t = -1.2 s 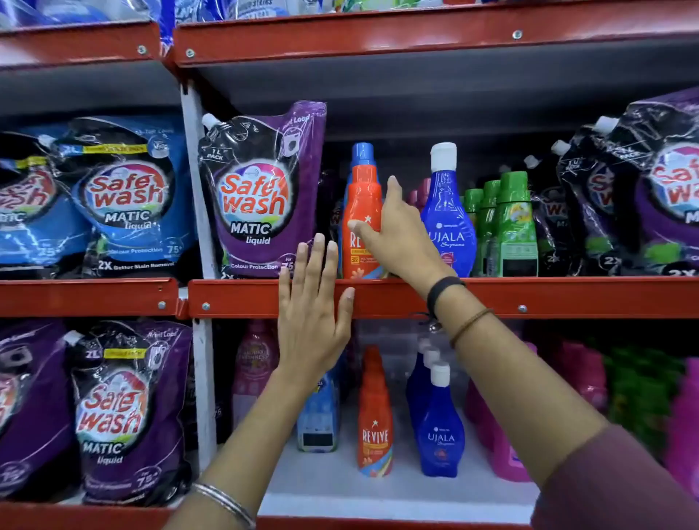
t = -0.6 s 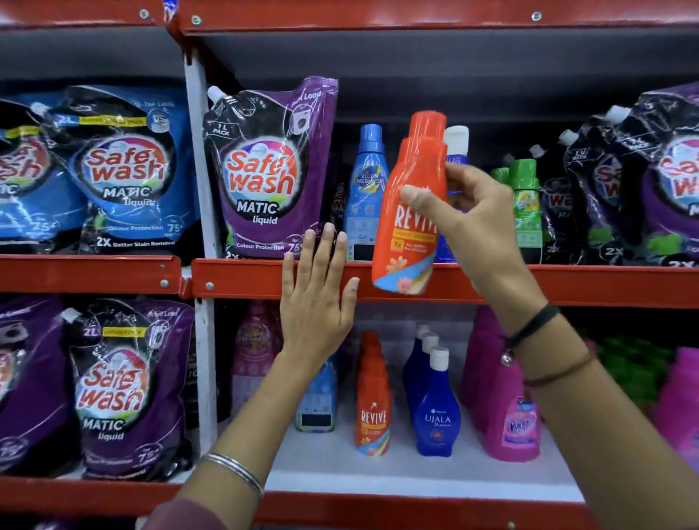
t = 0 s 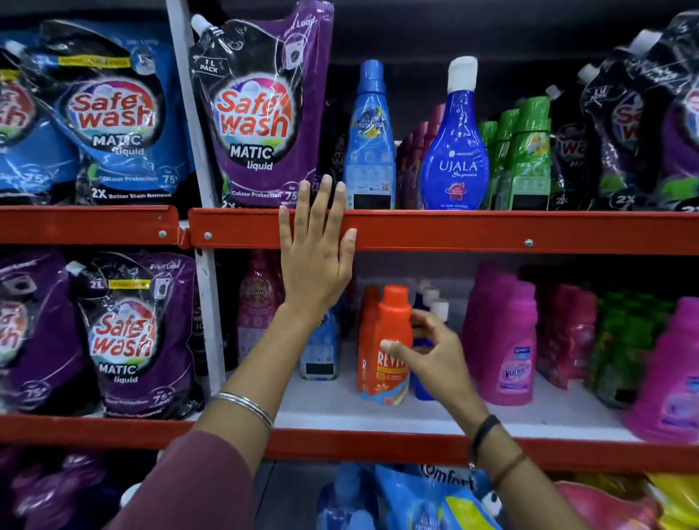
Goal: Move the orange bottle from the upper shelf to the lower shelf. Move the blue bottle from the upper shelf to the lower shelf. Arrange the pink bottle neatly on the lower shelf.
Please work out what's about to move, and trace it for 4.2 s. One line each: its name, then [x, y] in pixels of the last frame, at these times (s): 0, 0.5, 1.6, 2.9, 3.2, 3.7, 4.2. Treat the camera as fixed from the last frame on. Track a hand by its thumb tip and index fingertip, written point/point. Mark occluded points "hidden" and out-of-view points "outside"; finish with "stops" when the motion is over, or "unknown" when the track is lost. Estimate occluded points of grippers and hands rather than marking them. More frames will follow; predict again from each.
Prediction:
orange Revive bottle: [389, 346] [372, 372] [387, 376] stops
blue Ujala bottle with white cap: [455, 142] [455, 142] [458, 143] [471, 339] [446, 368] [444, 375] [447, 374]
left hand: [349, 226]/[336, 183] [349, 225]/[338, 183] [426, 231]/[403, 183] [426, 230]/[405, 184] [425, 230]/[404, 184] [427, 230]/[406, 186] [490, 230]/[466, 183]
right hand: [383, 346]/[400, 315] [364, 373]/[382, 343] [461, 151]/[477, 132] [467, 352]/[479, 321] [445, 379]/[452, 352] [442, 384]/[451, 355] [630, 342]/[657, 327]

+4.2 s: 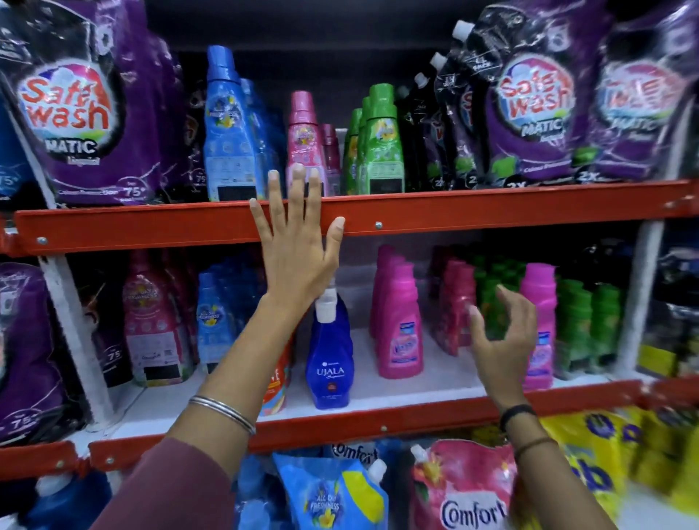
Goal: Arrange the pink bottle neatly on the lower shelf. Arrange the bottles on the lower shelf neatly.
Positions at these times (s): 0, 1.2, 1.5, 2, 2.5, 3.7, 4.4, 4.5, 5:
pink Vanish bottle: [537, 326] [438, 315] [408, 330] stops
left hand: [338, 216]/[311, 171] [330, 222]/[311, 179] [329, 222]/[312, 180] [341, 241]/[327, 199] [410, 353]/[397, 327] [309, 373]/[308, 348] [298, 358]/[320, 340] [299, 358]/[319, 340] [209, 363]/[233, 339]
right hand: [475, 309]/[497, 292] [412, 326]/[457, 311] [386, 341]/[433, 328] [393, 335]/[435, 342] [459, 333]/[435, 332] [382, 365]/[366, 345] [370, 354]/[348, 348] [367, 353]/[349, 344] [283, 373]/[283, 351]

